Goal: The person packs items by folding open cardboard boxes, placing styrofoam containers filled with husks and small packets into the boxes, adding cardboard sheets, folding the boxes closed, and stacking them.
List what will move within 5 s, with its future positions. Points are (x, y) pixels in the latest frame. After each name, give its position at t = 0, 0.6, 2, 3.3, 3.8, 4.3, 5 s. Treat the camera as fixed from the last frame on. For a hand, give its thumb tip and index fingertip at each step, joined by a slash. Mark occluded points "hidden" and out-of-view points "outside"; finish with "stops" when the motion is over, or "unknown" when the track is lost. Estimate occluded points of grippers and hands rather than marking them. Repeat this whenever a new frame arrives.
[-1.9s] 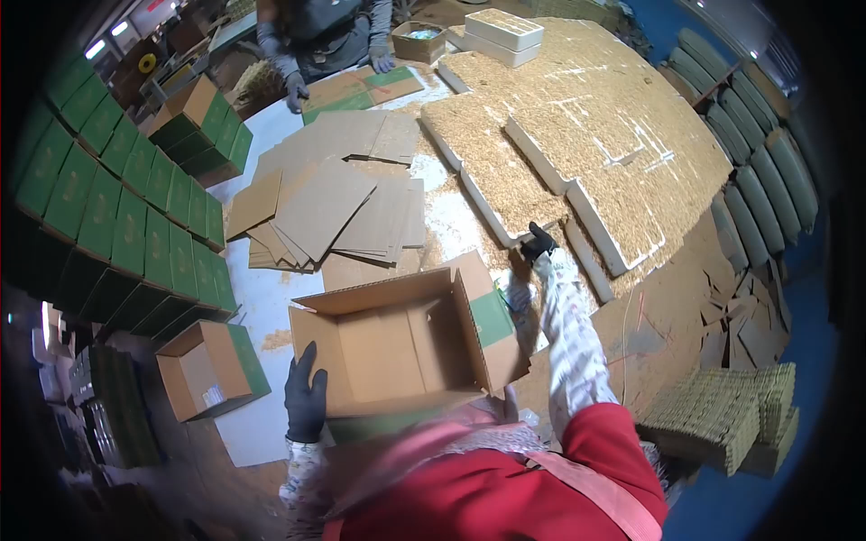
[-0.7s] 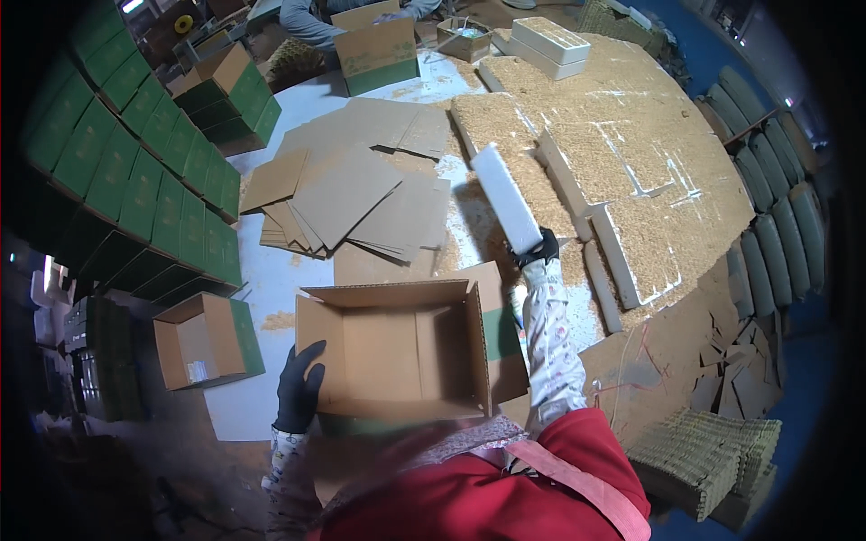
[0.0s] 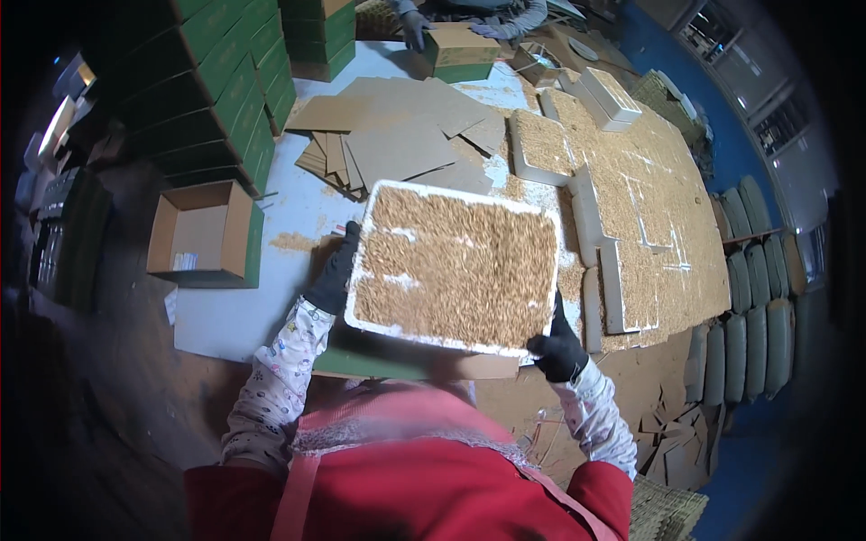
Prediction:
green and brown cardboard box: (440, 345) (444, 294) (448, 310) (371, 250) (209, 225) (196, 224) (196, 224)
green and brown cardboard box: (406, 361) (406, 361) (406, 361) (406, 361) (406, 361) (374, 306) (398, 263)
styrofoam tray of husks: (455, 268) (432, 300) (476, 337) hidden hidden hidden hidden
cardboard sheet: (399, 151) (399, 151) (481, 253) (368, 260) (194, 218) (183, 224) (183, 224)
small printed packet: hidden hidden (578, 251) (370, 238) (195, 212) (187, 215) (187, 215)
left hand: (352, 230)/(385, 237) (387, 194)/(378, 168) (405, 308)/(413, 304) (205, 287)/(203, 274) (193, 285)/(191, 273) (315, 293)/(299, 283) (435, 341)/(453, 288)
right hand: (533, 350)/(540, 280) (493, 320)/(492, 308) (548, 278)/(550, 277) (435, 268)/(425, 267) (259, 205)/(273, 200) (468, 275)/(493, 250) (480, 279)/(476, 245)

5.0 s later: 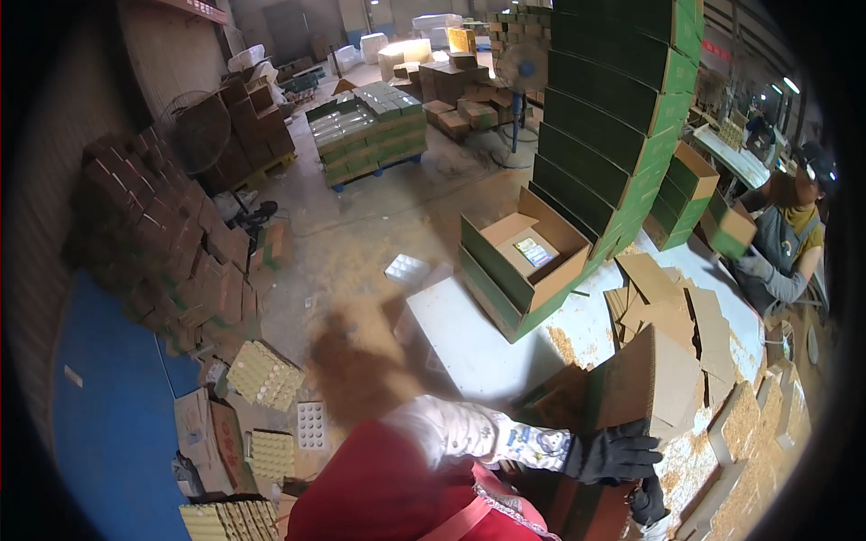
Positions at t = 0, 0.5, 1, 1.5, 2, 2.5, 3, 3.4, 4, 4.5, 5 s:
green and brown cardboard box: (629, 426) (615, 476) (612, 455) (640, 455) (646, 461) (646, 456) (620, 470) (635, 455) (636, 469) stops
styrofoam tray of husks: hidden hidden hidden hidden outside outside (675, 433) (634, 460) (606, 468) stops
cardboard sheet: (667, 376) (667, 376) (667, 376) (667, 376) (667, 376) (667, 376) (667, 376) (667, 376) (667, 376) (663, 412) (685, 465)
left hand: (614, 488)/(653, 467) (606, 483)/(642, 444) (620, 428)/(648, 389) (541, 463)/(552, 465) (609, 401)/(619, 399) (610, 403)/(618, 399) (616, 364)/(623, 378) (622, 403)/(640, 389) (634, 369)/(648, 334) (638, 368)/(638, 364) (638, 426)/(643, 425)
right hand: (634, 484)/(654, 460) (681, 485)/(685, 466) (684, 424)/(700, 414) (611, 484)/(614, 472) outside unknown

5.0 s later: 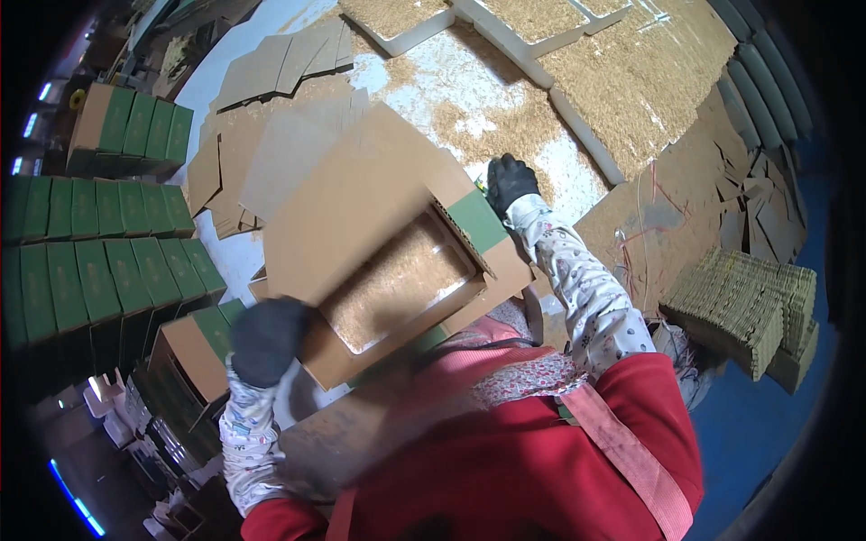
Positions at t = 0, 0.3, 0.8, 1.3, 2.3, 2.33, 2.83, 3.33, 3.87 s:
green and brown cardboard box: (386, 291) (386, 291) (386, 291) (364, 286) (178, 374) stops
green and brown cardboard box: (476, 230) (476, 230) (476, 230) (476, 230) (476, 230) (476, 230) (403, 252) (371, 268) (349, 303)
cardboard sheet: (359, 210) (373, 266) (356, 276) (368, 281) (173, 378) (172, 383) (166, 400) stops
small printed packet: (483, 183) (485, 187) (382, 205) (378, 268) (181, 369) (179, 371) (170, 389) stops
left hand: (296, 314)/(294, 306) (362, 355)/(363, 347) (356, 347)/(364, 293) (380, 321)/(340, 274) (225, 402)/(216, 394) (224, 401)/(216, 393) (324, 343)/(311, 339) (302, 335)/(275, 337) (364, 455)/(325, 420)
right hand: (489, 191)/(497, 175) (497, 205)/(499, 195) (428, 220)/(425, 217) (432, 269)/(386, 222) (193, 337)/(198, 312) (191, 335)/(200, 304) (434, 175)/(442, 156) (504, 186)/(467, 191) (366, 207)/(289, 151)

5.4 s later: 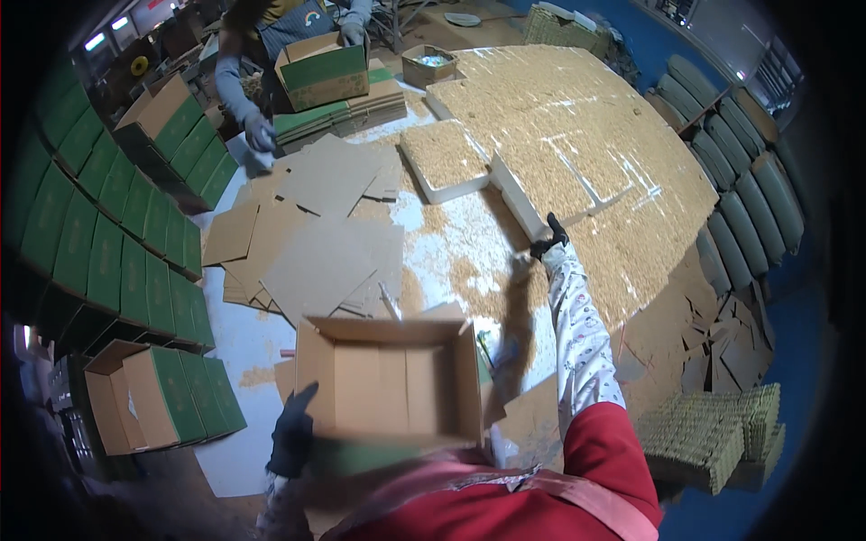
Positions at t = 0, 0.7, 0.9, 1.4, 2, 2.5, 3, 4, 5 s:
green and brown cardboard box: (390, 385) (400, 366) (395, 426) (405, 379) (397, 383) (397, 383) (397, 383) (399, 388) (115, 397)
styrofoam tray of husks: (544, 183) (434, 247) (390, 333) (405, 379) (398, 382) (398, 382) (398, 382) hidden hidden
cardboard sheet: (322, 268) (322, 268) (322, 268) (322, 268) (322, 268) (335, 275) (335, 276) (393, 391) (116, 370)
small printed packet: hidden hidden hidden hidden hidden (488, 337) (487, 336) (413, 375) (107, 391)
left hand: (306, 415)/(312, 387) (313, 372)/(308, 345) (289, 354)/(312, 337) (322, 370)/(307, 337) (297, 302)/(274, 274) (279, 309)/(268, 306) (258, 313)/(252, 304) (379, 422)/(382, 380) (125, 438)/(128, 422)
right hand: (548, 218)/(543, 225) (509, 319)/(514, 277) (479, 386)/(481, 308) (473, 404)/(491, 353) (527, 350)/(533, 336) (487, 352)/(495, 342) (484, 351)/(488, 340) (451, 391)/(441, 351) (140, 355)/(163, 329)

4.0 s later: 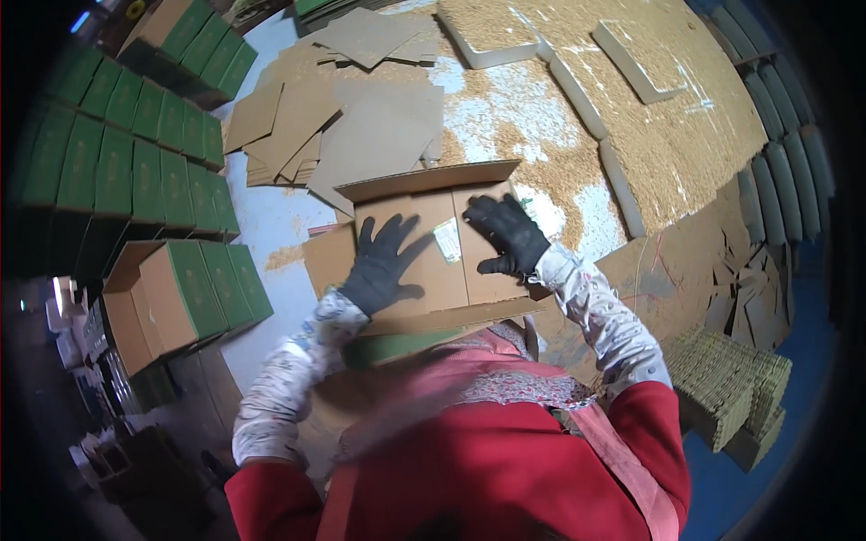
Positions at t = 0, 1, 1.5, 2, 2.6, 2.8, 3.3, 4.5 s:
green and brown cardboard box: (433, 250) (131, 318) (126, 312) stops
green and brown cardboard box: (392, 345) (392, 345) (399, 280) (349, 350) (347, 364) (332, 362) (337, 308) (412, 264)
cardboard sheet: (426, 254) (135, 292) (127, 300) hidden hidden hidden hidden hidden
small printed packet: (448, 239) (122, 314) (109, 337) (109, 337) (109, 337) (109, 337) (109, 337) hidden
left hand: (410, 295)/(414, 245) (151, 365)/(154, 346) (336, 307)/(321, 303) (353, 299)/(323, 293) (385, 384)/(344, 325) (382, 337)/(355, 308) (301, 318)/(273, 290) (332, 305)/(326, 288)
right hand: (490, 260)/(480, 211) (153, 262)/(176, 230) (497, 205)/(520, 186) (457, 314)/(425, 267) (439, 238)/(417, 220) (381, 282)/(360, 263) (428, 290)/(428, 254) (495, 95)/(498, 93)

